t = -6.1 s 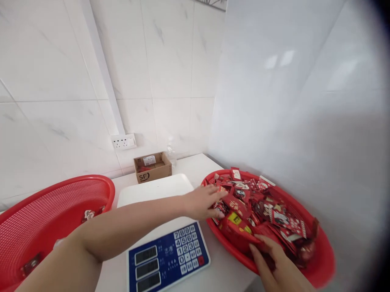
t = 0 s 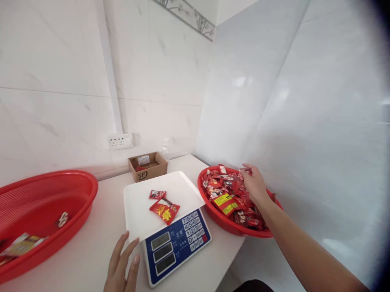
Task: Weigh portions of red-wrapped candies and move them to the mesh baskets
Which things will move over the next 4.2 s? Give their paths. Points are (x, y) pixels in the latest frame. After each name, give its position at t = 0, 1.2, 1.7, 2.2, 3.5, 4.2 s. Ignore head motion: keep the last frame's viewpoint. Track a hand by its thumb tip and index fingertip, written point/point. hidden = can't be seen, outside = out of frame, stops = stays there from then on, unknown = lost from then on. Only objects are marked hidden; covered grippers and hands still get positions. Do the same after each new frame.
small red candy packet: (246, 170) (162, 195) stops
small dark red candy packet: hidden hidden (263, 192) (280, 193) hidden (178, 196)

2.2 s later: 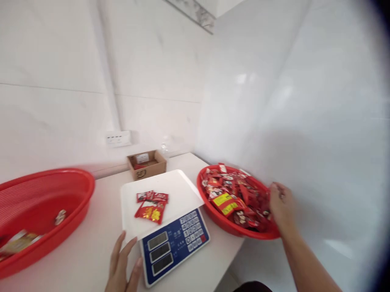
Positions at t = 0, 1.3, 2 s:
small dark red candy packet: (281, 193) hidden (176, 196)
right hand: (271, 183)/(269, 181) (140, 215)/(142, 193) (167, 202)/(170, 188)

